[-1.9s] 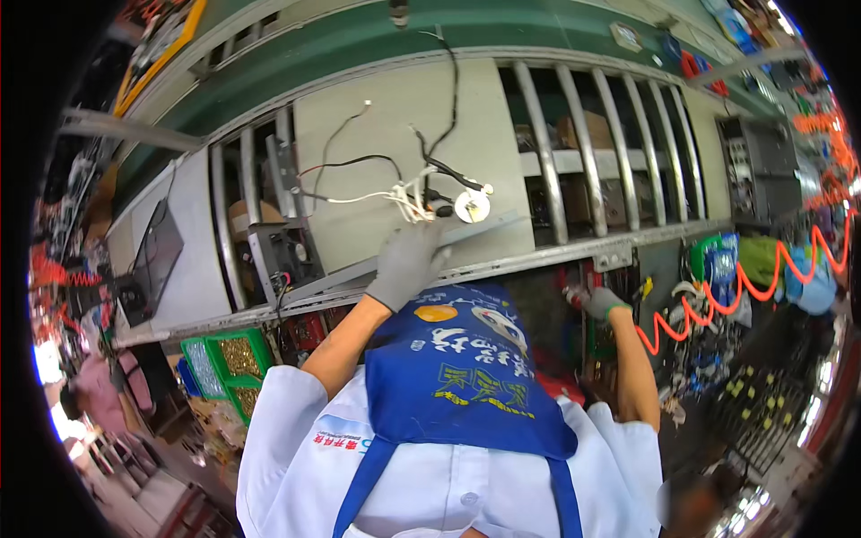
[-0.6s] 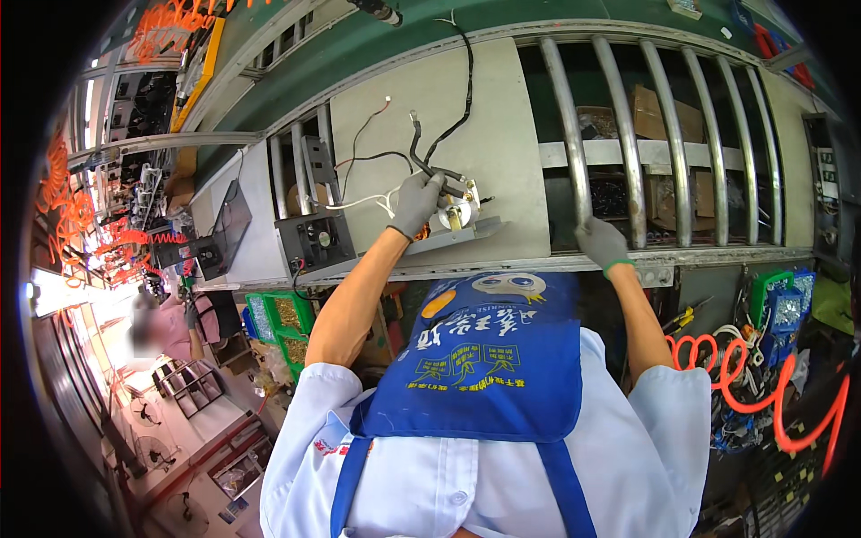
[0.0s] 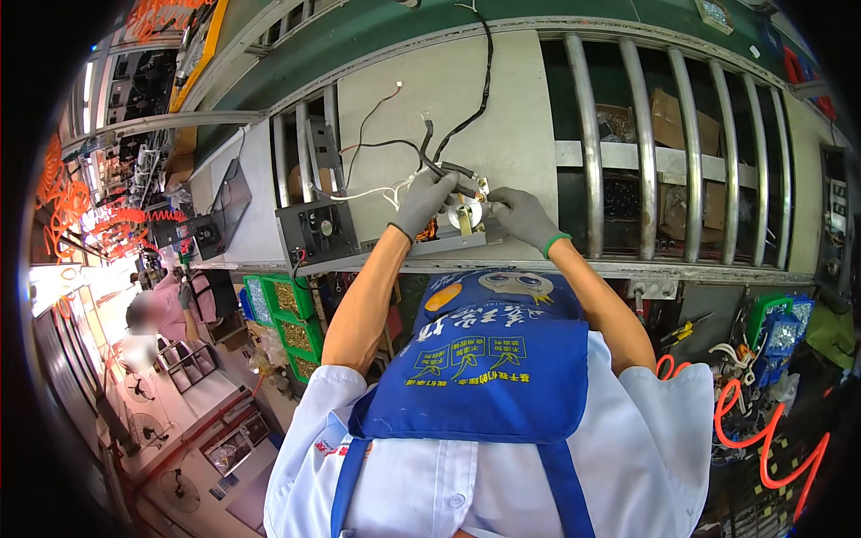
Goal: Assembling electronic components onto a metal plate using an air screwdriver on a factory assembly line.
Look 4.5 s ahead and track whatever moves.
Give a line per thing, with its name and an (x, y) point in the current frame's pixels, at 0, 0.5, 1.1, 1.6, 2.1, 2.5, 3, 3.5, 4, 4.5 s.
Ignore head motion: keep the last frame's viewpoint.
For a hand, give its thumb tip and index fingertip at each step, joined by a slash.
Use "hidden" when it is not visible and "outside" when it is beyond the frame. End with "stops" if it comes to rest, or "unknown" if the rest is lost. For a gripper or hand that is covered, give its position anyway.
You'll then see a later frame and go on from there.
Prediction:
gray metal chassis plate with coils and fan: (377, 243) (383, 242) (392, 248) (377, 257) (395, 196) (410, 196) (404, 203) stops
left hand: (454, 173)/(454, 187) (466, 180)/(458, 196) (340, 234)/(350, 253) (345, 255)/(352, 251) (411, 242)/(407, 238) (413, 241)/(420, 242) (478, 252)/(480, 244) (467, 277)/(469, 268) (462, 271)/(466, 262) (429, 286)/(434, 280)
right hand: (498, 206)/(492, 199) (582, 255)/(582, 251) (518, 223)/(510, 238) (496, 237)/(487, 234) (527, 230)/(529, 224) (586, 285)/(583, 279) (531, 257)/(532, 238) (520, 256)/(521, 232) (515, 255)/(519, 233) (518, 291)/(522, 276)

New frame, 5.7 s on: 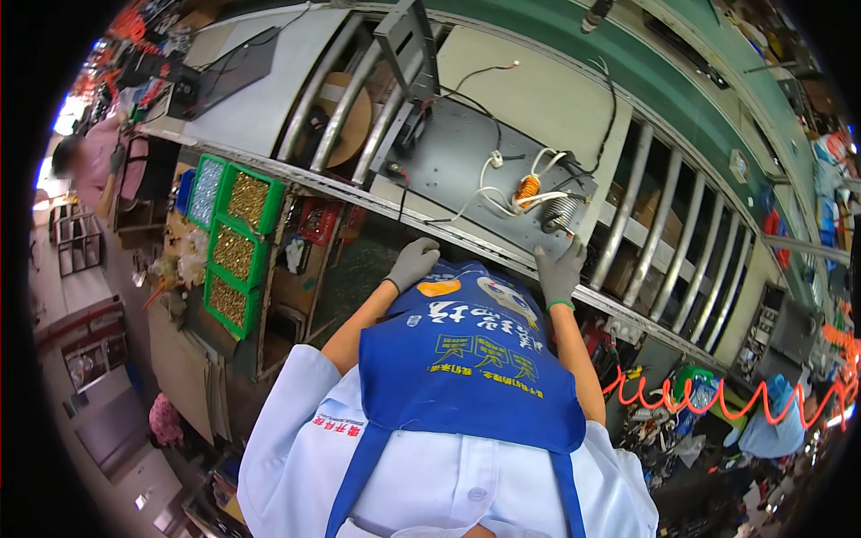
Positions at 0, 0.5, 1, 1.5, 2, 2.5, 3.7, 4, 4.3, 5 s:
red air screwdriver: (605, 355) (605, 355) (609, 353) (616, 346) (729, 404) (648, 236) (613, 186) stops
metal wrench: hidden hidden hidden (267, 237) (279, 228) (296, 216) (570, 274) stops
left hand: (436, 254)/(436, 247) (461, 226)/(455, 213) (409, 263)/(408, 261) (279, 236)/(269, 242) (261, 230)/(256, 234) (297, 228)/(298, 240) (578, 265)/(577, 270) (578, 268)/(576, 270) (580, 264)/(581, 265) (577, 267)/(576, 271)
right hand: (539, 251)/(578, 238) (548, 254)/(572, 235) (590, 345)/(585, 340) (616, 341)/(620, 347) (732, 386)/(751, 401) (651, 221)/(646, 218) (585, 179)/(586, 181) (583, 180)/(580, 180) (580, 179)/(578, 180) (610, 173)/(590, 174)

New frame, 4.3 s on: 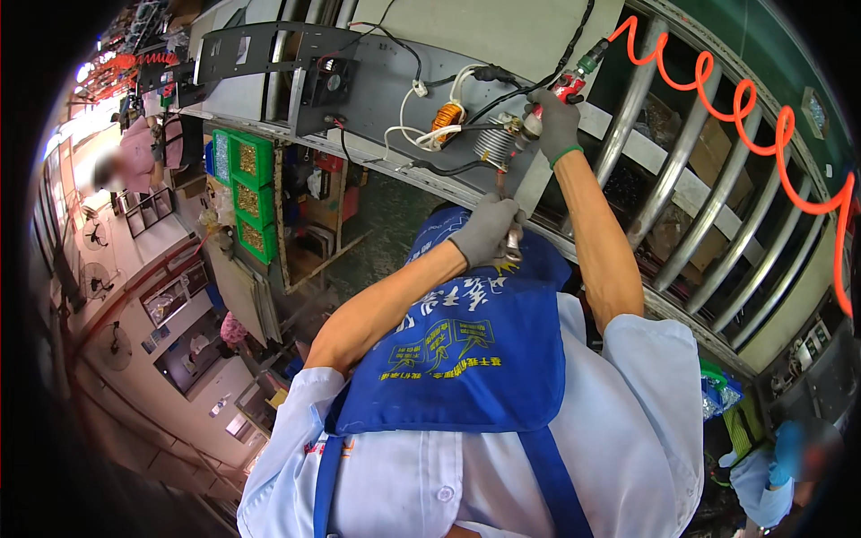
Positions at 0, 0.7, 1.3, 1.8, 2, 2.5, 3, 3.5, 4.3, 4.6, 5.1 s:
red air screwdriver: (553, 102) (554, 99) (554, 102) (550, 100) (551, 98) (549, 94) (552, 101) (591, 106) (595, 299) (600, 288) (590, 298)
metal wrench: (509, 226) (510, 226) (511, 224) (511, 225) (511, 224) (513, 227) (512, 225) (475, 226) (456, 189) (429, 187) (452, 177)
left hand: (514, 209)/(517, 210) (514, 211)/(516, 215) (519, 209)/(521, 216) (517, 207)/(518, 211) (518, 206)/(517, 208) (516, 210)/(517, 215) (517, 207)/(518, 213) (483, 213)/(487, 214) (454, 163)/(461, 169) (427, 170)/(437, 171) (465, 156)/(458, 163)
right hand: (536, 95)/(536, 96) (574, 85)/(553, 87) (553, 87)/(569, 75) (538, 94)/(540, 93) (538, 95)/(538, 96) (535, 91)/(538, 92) (585, 85)/(557, 85) (585, 86)/(587, 88) (595, 279)/(604, 279) (591, 274)/(599, 276) (586, 288)/(598, 288)

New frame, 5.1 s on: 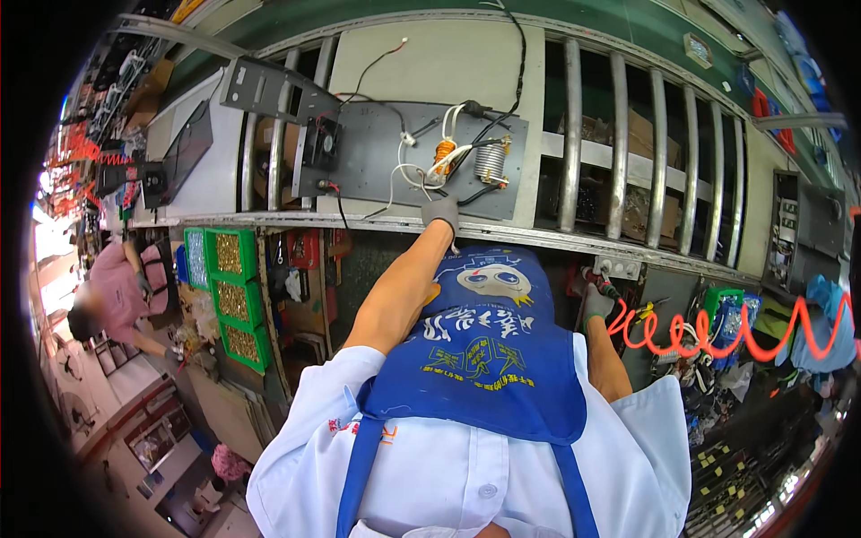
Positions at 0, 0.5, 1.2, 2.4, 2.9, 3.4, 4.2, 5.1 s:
metal wrench: (445, 223) (442, 215) (430, 232) (482, 193) (483, 190) (482, 185) (486, 186) (496, 177)
short thick black cable: (471, 198) (471, 198) (529, 182) (544, 154) (535, 143) (525, 133) (522, 132) (512, 126)
left hand: (453, 199)/(447, 210) (452, 194)/(447, 206) (442, 222)/(448, 222) (494, 189)/(493, 193) (495, 188)/(492, 193) (497, 187)/(493, 198) (499, 184)/(487, 191) (497, 183)/(493, 176)
right hand: (591, 284)/(600, 281) (558, 256)/(559, 256) (504, 195)/(507, 189) (521, 173)/(519, 165) (518, 163)/(514, 159) (516, 145)/(510, 146) (513, 143)/(509, 146) (505, 132)/(506, 128)

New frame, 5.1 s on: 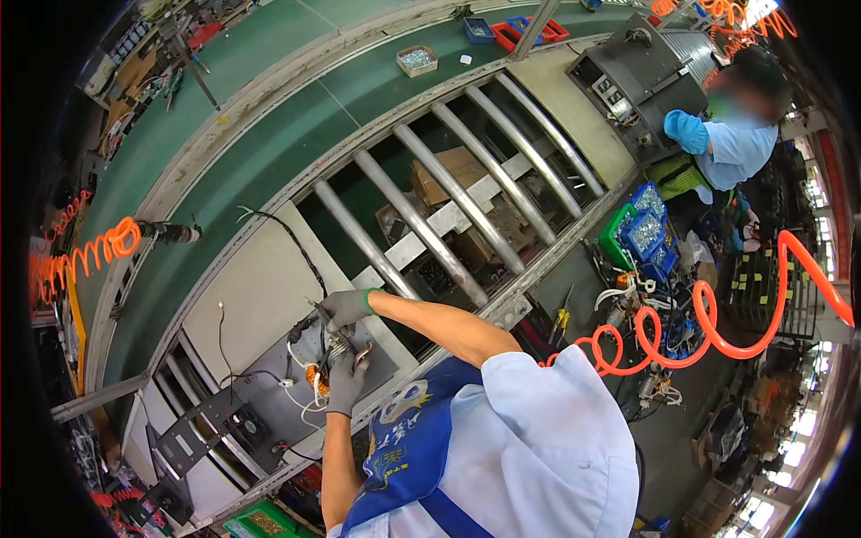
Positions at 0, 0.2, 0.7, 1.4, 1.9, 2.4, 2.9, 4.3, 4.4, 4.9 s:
red air screwdriver: hidden hidden hidden hidden hidden hidden hidden (511, 355) (508, 355) (389, 300)
metal wrench: (361, 358) (361, 358) (362, 361) (369, 365) (376, 367) (358, 366) (367, 350) (342, 362) (351, 369) (393, 398)
left hand: (364, 362)/(359, 357) (367, 364)/(358, 364) (368, 363)/(362, 361) (370, 369)/(365, 359) (373, 372)/(368, 365) (365, 364)/(358, 366) (372, 354)/(367, 353) (349, 362)/(340, 350) (343, 375)/(342, 370) (374, 373)/(377, 372)
right hand: (332, 331)/(330, 325) (333, 326)/(332, 321) (330, 339)/(332, 329) (353, 353)/(353, 339) (352, 341)/(348, 334) (338, 338)/(332, 330) (346, 323)/(344, 315) (511, 342)/(516, 331) (521, 329)/(526, 318) (387, 268)/(384, 266)

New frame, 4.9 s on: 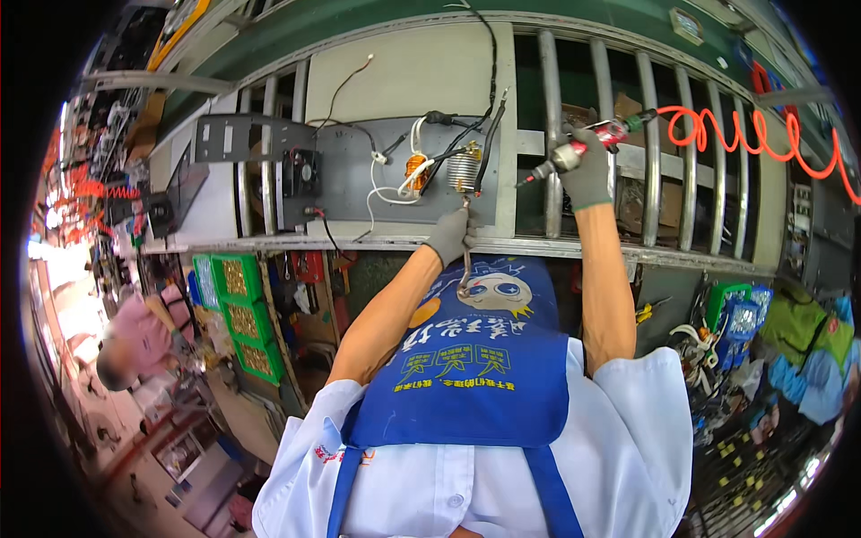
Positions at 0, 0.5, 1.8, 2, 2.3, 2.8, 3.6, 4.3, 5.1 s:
red air screwdriver: (587, 145) (523, 130) (496, 132) (494, 130) (502, 134) stops
metal wrench: (465, 249) (490, 249) (504, 238) (513, 239) (525, 233) (533, 242) (531, 234) (528, 232) (520, 240)
short thick black cable: (488, 144) (488, 144) (484, 149) (493, 152) (508, 160) (516, 162) (524, 177) (518, 166) (515, 169)
left hand: (469, 213)/(473, 214) (480, 218)/(480, 207) (461, 199)/(480, 201) (467, 199)/(483, 202) (475, 198)/(490, 201) (478, 205)/(497, 210) (481, 213)/(492, 207) stops
right hand: (576, 132)/(572, 129) (510, 122)/(514, 124) (484, 128)/(485, 130) (479, 131)/(482, 132) (487, 130)/(488, 134) (482, 133)/(484, 135) (483, 132)/(486, 134) (481, 132)/(485, 134) (486, 137)/(490, 139)

